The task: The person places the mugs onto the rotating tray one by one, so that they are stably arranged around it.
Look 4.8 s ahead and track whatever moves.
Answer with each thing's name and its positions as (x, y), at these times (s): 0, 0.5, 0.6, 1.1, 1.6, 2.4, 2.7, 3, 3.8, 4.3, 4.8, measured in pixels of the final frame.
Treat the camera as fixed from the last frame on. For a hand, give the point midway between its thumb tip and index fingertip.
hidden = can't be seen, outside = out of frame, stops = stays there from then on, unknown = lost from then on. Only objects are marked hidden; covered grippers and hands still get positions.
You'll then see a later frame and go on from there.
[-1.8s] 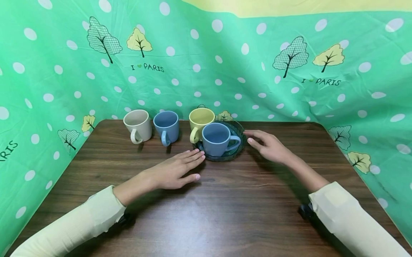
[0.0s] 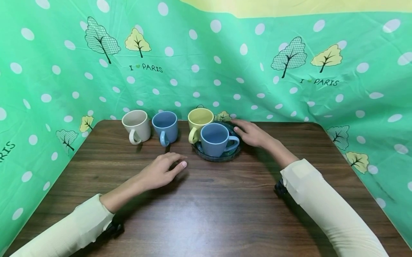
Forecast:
blue mug: (215, 139) (213, 139) (213, 139) (211, 139) (209, 138) (207, 137) (205, 136) (205, 136) (202, 134) (201, 133) (201, 131)
yellow mug: (200, 122) (200, 121) (200, 120) (201, 118) (202, 117) (204, 115) (206, 114) (207, 114) (210, 113) (212, 114) (214, 114)
left hand: (192, 161) (185, 157) (184, 156) (176, 154) (169, 150) (167, 143) (168, 142) (168, 141) (172, 137) stops

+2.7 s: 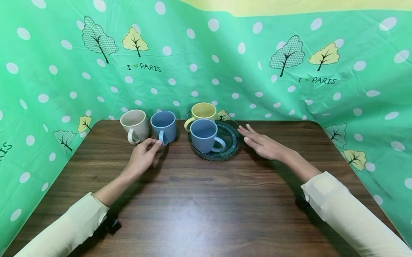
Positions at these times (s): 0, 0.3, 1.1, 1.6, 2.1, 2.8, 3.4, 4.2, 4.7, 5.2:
blue mug: (204, 136) (203, 135) (201, 134) (200, 132) (199, 130) (198, 128) (199, 126) (199, 123) stops
blue mug: (164, 127) (164, 127) (164, 127) (164, 126) (164, 126) (164, 125) (164, 124) (167, 127) (170, 128) (172, 131)
yellow mug: (204, 114) (205, 113) (208, 112) (210, 113) (213, 114) (214, 114) (217, 115) (220, 115) stops
left hand: (167, 142) (167, 141) (171, 136) (172, 137) (172, 138) (169, 137) (168, 138) (169, 143) (172, 144) (173, 148)

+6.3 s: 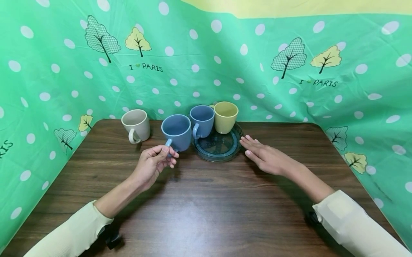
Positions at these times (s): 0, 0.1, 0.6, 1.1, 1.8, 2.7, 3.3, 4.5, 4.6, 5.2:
blue mug: (202, 121) hidden hidden hidden hidden (210, 111) stops
blue mug: (176, 133) (177, 133) (180, 132) (183, 131) (189, 131) (197, 130) (201, 130) stops
yellow mug: (225, 117) hidden hidden hidden hidden (232, 122) stops
left hand: (177, 150) (177, 150) (180, 150) (183, 150) (189, 148) (202, 147) (210, 148) (219, 148) stops

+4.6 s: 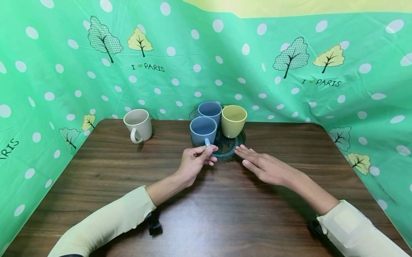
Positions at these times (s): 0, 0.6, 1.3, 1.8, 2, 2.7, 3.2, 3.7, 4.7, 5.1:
left hand: (221, 148) (220, 147) (215, 147) (209, 147) (207, 146) (194, 141) (186, 141) (177, 140) (165, 141) (159, 140)

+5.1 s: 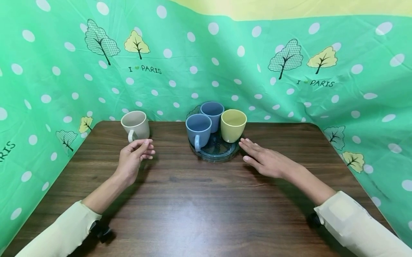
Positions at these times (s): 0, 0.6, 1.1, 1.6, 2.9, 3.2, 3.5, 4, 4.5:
left hand: (156, 141) (146, 139) (138, 137) (132, 135) (140, 135) (141, 136) (139, 136) (137, 136) (137, 138)

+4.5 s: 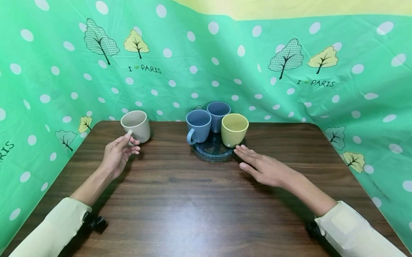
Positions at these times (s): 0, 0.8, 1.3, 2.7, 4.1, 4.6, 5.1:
light gray mug: (136, 126) (149, 129) (153, 131) (159, 139) (188, 137) (194, 136) (198, 135)
left hand: (136, 138) (146, 143) (149, 147) (152, 159) (178, 156) (185, 155) (190, 152)

